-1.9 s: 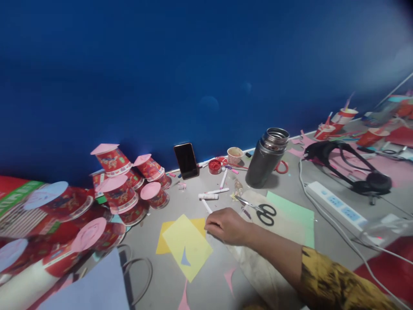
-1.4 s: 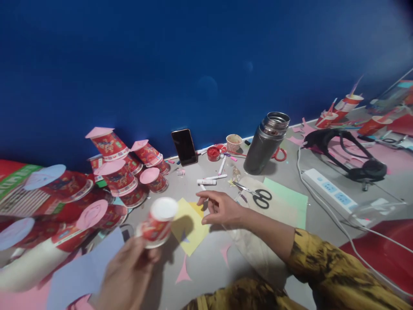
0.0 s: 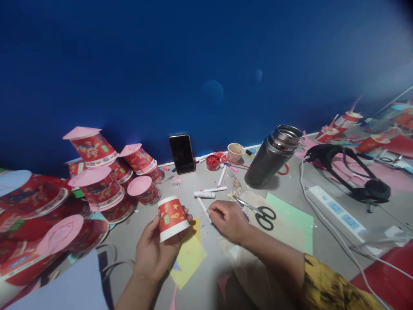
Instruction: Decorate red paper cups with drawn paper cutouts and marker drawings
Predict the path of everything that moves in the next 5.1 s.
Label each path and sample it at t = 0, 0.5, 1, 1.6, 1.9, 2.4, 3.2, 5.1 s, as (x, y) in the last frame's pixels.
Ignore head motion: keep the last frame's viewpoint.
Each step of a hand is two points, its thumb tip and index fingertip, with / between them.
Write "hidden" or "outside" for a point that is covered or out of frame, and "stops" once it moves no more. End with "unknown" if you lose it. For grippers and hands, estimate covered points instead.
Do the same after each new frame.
red paper cup: (172, 218) (170, 225) (172, 217) (159, 226) stops
smartphone: (183, 152) (183, 152) (183, 152) (181, 154) (180, 158) (182, 171) (182, 244) (186, 238)
left hand: (162, 213)/(177, 204) (161, 221)/(173, 211) (175, 220)/(166, 207) (157, 224)/(140, 209) (149, 225)/(140, 211) (120, 222)/(139, 205) (167, 234)/(203, 250) (168, 228)/(200, 224)
right hand: (209, 211)/(211, 219) (210, 212)/(209, 218) (210, 209)/(208, 216) (188, 132)/(188, 141) (185, 135)/(191, 146) (185, 123)/(193, 144) (195, 243)/(188, 222) outside/(191, 264)

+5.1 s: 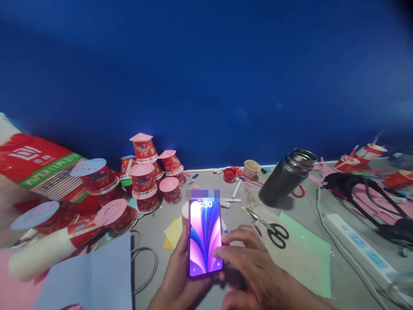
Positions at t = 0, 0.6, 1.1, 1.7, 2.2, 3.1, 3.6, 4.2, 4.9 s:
smartphone: (205, 234) (207, 233) (209, 232) (213, 235) (212, 232) (214, 235) stops
left hand: (194, 220)/(220, 223) (192, 220)/(222, 228) (194, 220)/(224, 230) (199, 222)/(223, 226) (196, 222)/(227, 232) (200, 223)/(227, 229) stops
right hand: outside/(214, 250) (253, 223)/(251, 209) (247, 235)/(245, 218) (212, 286)/(209, 237) (249, 273)/(245, 234) (234, 293)/(231, 242) (245, 283)/(238, 238) (233, 297)/(227, 250) (273, 237)/(260, 238)

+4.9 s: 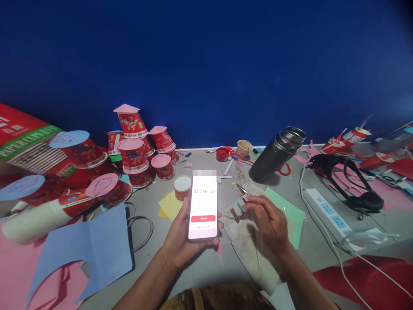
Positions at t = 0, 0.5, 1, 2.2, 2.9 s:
smartphone: (204, 205) (204, 208) (203, 205) (203, 204) (201, 142)
left hand: (191, 194)/(217, 201) (193, 196)/(218, 203) (189, 194)/(215, 196) (189, 194)/(216, 195) (196, 198)/(217, 211)
right hand: (256, 205)/(245, 206) (223, 166)/(219, 180) (212, 165)/(211, 178) (210, 164)/(216, 178) (208, 118)/(213, 128)

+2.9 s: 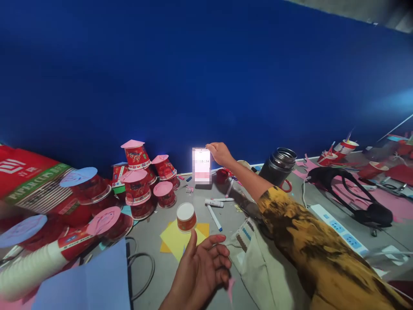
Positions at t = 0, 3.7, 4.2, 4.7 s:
right hand: (207, 145)/(213, 154) (209, 245)/(218, 255) (209, 247)/(218, 256) (211, 239)/(222, 249)

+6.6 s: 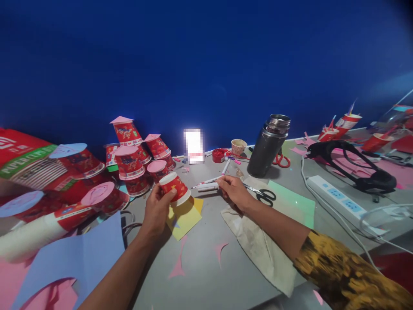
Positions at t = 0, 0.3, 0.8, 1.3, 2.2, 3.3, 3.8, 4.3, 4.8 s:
red paper cup: (175, 189) (178, 192) (178, 196) (181, 201) stops
white marker with blue end: (211, 184) (211, 182) (220, 187) (205, 186) (208, 197) (207, 198) (206, 198) (206, 199) (205, 201)
left hand: (178, 189)/(172, 183) (168, 187)/(179, 185) (169, 187)/(183, 187) (170, 188)/(186, 189) (174, 188)/(187, 194) stops

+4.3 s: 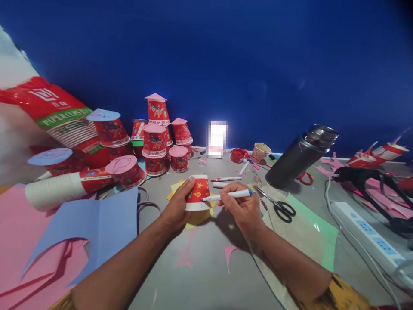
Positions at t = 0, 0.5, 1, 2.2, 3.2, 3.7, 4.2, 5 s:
left hand: (198, 177)/(205, 184) (198, 176)/(204, 183) (198, 176)/(203, 184) (192, 176)/(206, 183) (192, 177)/(202, 176) (190, 176)/(202, 176) (189, 175)/(201, 174) (188, 177)/(202, 177)
right hand: (220, 194)/(220, 200) (219, 195)/(218, 200) (219, 197)/(219, 202) (218, 198)/(218, 200) (223, 191)/(222, 194) (224, 189)/(223, 192) stops

